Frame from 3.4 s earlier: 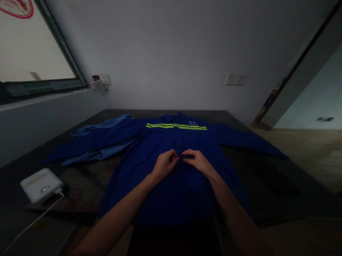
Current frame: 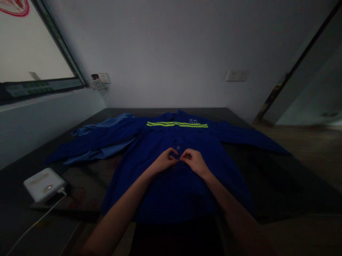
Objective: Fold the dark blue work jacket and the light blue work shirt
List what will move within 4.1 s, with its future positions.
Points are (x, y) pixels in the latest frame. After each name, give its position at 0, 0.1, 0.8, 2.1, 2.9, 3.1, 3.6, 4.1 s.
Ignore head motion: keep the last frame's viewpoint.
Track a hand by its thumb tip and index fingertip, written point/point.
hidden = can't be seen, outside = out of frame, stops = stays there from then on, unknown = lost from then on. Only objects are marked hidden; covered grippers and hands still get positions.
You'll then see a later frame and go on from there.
left hand: (178, 162)/(178, 155) (179, 161)/(176, 155) (177, 163)/(176, 157) (179, 160)/(181, 155) (182, 181)/(183, 178) (183, 183)/(183, 180) (183, 188)/(183, 191) (181, 191)/(183, 191)
right hand: (180, 159)/(181, 160) (180, 159)/(181, 159) (179, 158)/(181, 159) (175, 188)/(173, 184) (204, 175)/(205, 175) (196, 182)/(196, 182) (195, 187)/(190, 184) (190, 188)/(187, 188)

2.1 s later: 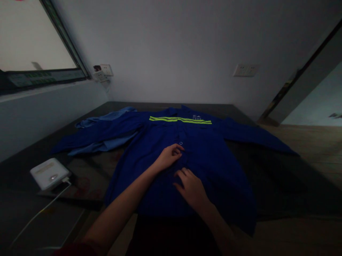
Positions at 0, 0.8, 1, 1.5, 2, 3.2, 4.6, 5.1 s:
left hand: (182, 155)/(184, 151) (184, 176)/(185, 174) (185, 178)/(185, 175) (184, 183)/(185, 185) (183, 185)/(185, 186) (183, 184)/(186, 186) (180, 185)/(182, 184) (183, 180)/(179, 176)
right hand: (176, 182)/(174, 178) (207, 171)/(208, 171) (199, 178)/(198, 177) (197, 183)/(193, 179) (192, 183)/(189, 183) (193, 184)/(190, 182) (188, 184)/(183, 183) (185, 184)/(183, 186)

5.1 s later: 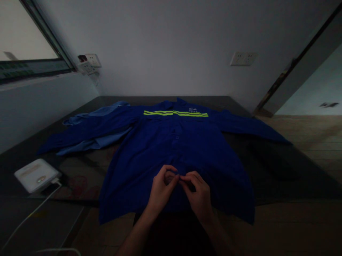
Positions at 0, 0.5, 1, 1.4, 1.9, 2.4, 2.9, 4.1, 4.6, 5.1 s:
left hand: (180, 175)/(176, 172) (178, 175)/(172, 169) (178, 178)/(176, 169) (179, 180)/(178, 171) (177, 176)/(177, 170) (139, 199)/(141, 192) (111, 211)/(123, 197) (77, 199)/(82, 183) (85, 199)/(85, 189) unknown
right hand: (182, 179)/(179, 181) (184, 179)/(183, 183) (186, 178)/(181, 176) (185, 175)/(184, 178) (186, 176)/(182, 174) (224, 201)/(222, 190) (240, 206)/(233, 190) (279, 188)/(276, 173) (280, 195)/(273, 184) (249, 159)/(242, 155)

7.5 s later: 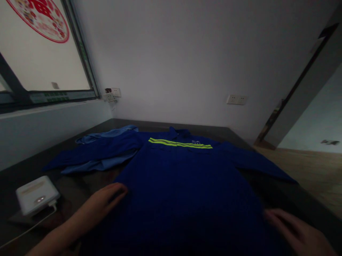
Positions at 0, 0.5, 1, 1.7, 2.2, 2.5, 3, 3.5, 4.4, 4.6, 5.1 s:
dark blue work jacket with reflective stripe: (178, 174) (176, 176) (176, 176) (176, 176) (175, 168) (175, 168) (175, 168) (175, 166) (175, 168) (175, 170) (176, 166)
left hand: (124, 195)/(128, 194) (143, 195)/(150, 182) (136, 205)/(144, 191) (170, 158)/(171, 151) (172, 132)/(172, 129) (170, 135)/(170, 131) (170, 132)/(169, 132) (169, 130)/(169, 131) (168, 132)/(168, 133) (166, 134)/(166, 133) (179, 136)/(180, 137)
right hand: (267, 216)/(260, 213) (212, 199)/(207, 184) (216, 214)/(211, 199) (188, 159)/(188, 153) (190, 132)/(190, 132) (187, 136)/(187, 134) (188, 135)/(189, 134) (188, 132)/(189, 132) (189, 134)/(189, 133) (188, 137)/(189, 135) (184, 136)/(180, 136)

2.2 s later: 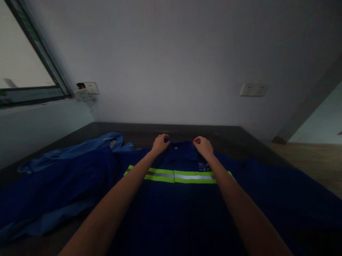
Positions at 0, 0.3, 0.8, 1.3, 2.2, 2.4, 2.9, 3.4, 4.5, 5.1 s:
dark blue work jacket with reflective stripe: (174, 209) (175, 203) (174, 206) (174, 205) (174, 207) (174, 208) (175, 208) (176, 216) (174, 219) (174, 219)
left hand: (168, 142)/(168, 137) (167, 145)/(165, 139) (166, 142)/(164, 141) (164, 139)/(164, 140) (163, 143)/(162, 143) (160, 145)/(160, 143) (179, 150)/(180, 150) (173, 163)/(180, 161) (172, 163)/(174, 161) (174, 164)/(176, 161)
right hand: (195, 142)/(194, 142) (190, 146)/(190, 142) (190, 144)/(192, 143) (191, 140)/(192, 141) (192, 143)/(192, 142) (190, 148)/(192, 144) (185, 151)/(180, 150) (188, 161)/(184, 162) (183, 169)/(179, 170) (183, 170)/(179, 171)

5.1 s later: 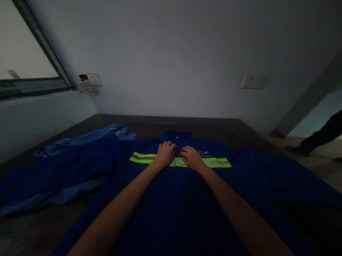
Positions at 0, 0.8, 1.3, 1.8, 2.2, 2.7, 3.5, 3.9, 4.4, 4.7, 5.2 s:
dark blue work jacket with reflective stripe: (175, 196) (175, 194) (173, 192) (173, 188) stops
left hand: (175, 151)/(176, 149) (190, 163)/(188, 154) (190, 164)/(191, 153) (190, 165)/(193, 154) (191, 164)/(193, 154) (190, 164)/(193, 153) (172, 159)/(172, 148) (172, 159)/(172, 148) stops
right hand: (183, 156)/(179, 157) (189, 143)/(190, 137) (193, 134)/(189, 132) (191, 133)/(190, 134) (188, 133)/(187, 133) (174, 129)/(175, 131) (167, 132)/(168, 134) (164, 132)/(169, 135) (165, 134)/(167, 134) (167, 133)/(170, 128) (166, 132)/(166, 128)

